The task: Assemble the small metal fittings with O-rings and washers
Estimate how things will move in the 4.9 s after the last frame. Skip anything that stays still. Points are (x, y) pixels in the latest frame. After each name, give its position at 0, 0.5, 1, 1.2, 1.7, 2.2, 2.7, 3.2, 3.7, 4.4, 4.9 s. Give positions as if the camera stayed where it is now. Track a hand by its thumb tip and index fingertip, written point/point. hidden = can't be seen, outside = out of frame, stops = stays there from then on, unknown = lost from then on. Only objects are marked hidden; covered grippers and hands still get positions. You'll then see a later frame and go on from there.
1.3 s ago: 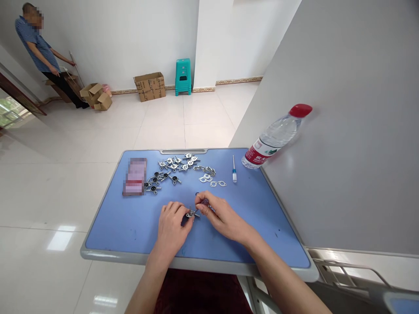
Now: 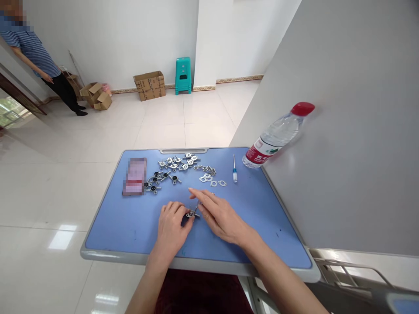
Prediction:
small metal hex key: (196, 209) (194, 208) (200, 207) (202, 207) (194, 203) (212, 190) (215, 198) (215, 200) (217, 203) hidden hidden
left hand: (189, 215)/(190, 216) (189, 214)/(190, 216) (189, 214)/(189, 216) (191, 215)/(189, 214) (188, 220)/(191, 231) (187, 219)/(204, 208) (192, 218)/(197, 212) stops
right hand: (199, 206)/(186, 192) (199, 207)/(185, 195) (195, 207)/(187, 198) (202, 198)/(197, 191) (200, 195)/(194, 192) (216, 183)/(211, 178) (217, 184)/(211, 177) (214, 186)/(207, 180) (215, 187)/(206, 182) (216, 202)/(214, 209) (218, 199)/(215, 207)

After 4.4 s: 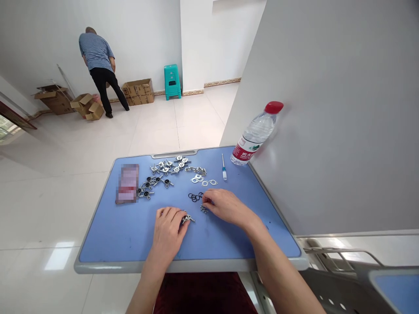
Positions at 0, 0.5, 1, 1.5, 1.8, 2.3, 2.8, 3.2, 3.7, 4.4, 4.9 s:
tiny metal screw: hidden hidden (193, 199) (189, 202) (187, 214) (187, 216) (187, 215) hidden hidden hidden hidden
right hand: (208, 202)/(206, 209) (210, 199)/(207, 207) (195, 200)/(194, 203) (191, 203)/(189, 203) (190, 212)/(187, 216) (193, 212)/(188, 219) (193, 214)/(187, 219) (193, 212)/(188, 217) (191, 214)/(187, 223) (192, 201)/(190, 208) (192, 197)/(194, 210)

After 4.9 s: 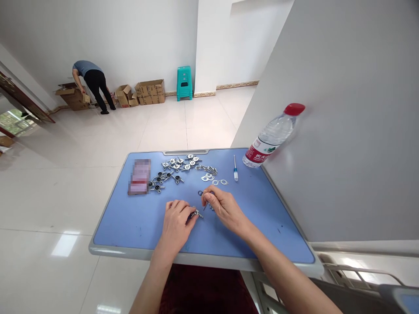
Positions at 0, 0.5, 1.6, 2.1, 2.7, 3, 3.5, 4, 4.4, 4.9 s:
small metal hex key: (206, 206) (199, 209) stops
right hand: (204, 192)/(205, 204) (199, 198)/(199, 207) (201, 204)/(189, 198) (202, 201)/(190, 196) (198, 201)/(197, 202) (201, 201)/(194, 201) (198, 200)/(197, 202) (200, 201)/(196, 202) (198, 204)/(203, 208) (201, 200)/(195, 198)

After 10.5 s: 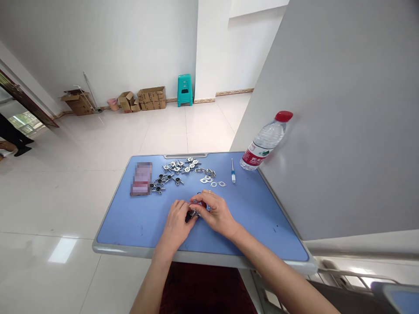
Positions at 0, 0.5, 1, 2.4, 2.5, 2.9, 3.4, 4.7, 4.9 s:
right hand: (193, 203)/(192, 206) (193, 204)/(192, 205) (195, 205)/(184, 205) (196, 202)/(187, 202) (195, 203)/(186, 202) (193, 206)/(189, 206) (192, 206)/(190, 207) (197, 207)/(201, 207) (196, 204)/(204, 206)

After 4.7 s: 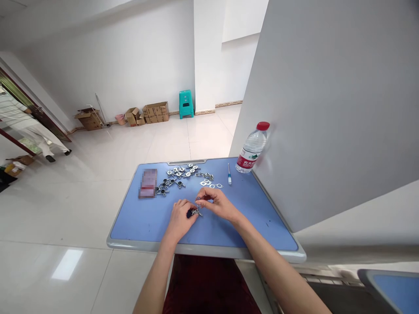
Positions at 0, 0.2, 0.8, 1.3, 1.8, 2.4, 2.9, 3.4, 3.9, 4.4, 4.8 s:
right hand: (195, 202)/(199, 203) (195, 200)/(202, 202) (199, 199)/(193, 200) (198, 197)/(197, 201) (197, 196)/(195, 197) (195, 198)/(192, 199) (194, 203)/(186, 206) (191, 201)/(190, 207) (191, 200)/(190, 204) (198, 193)/(198, 196) (196, 195)/(195, 199)

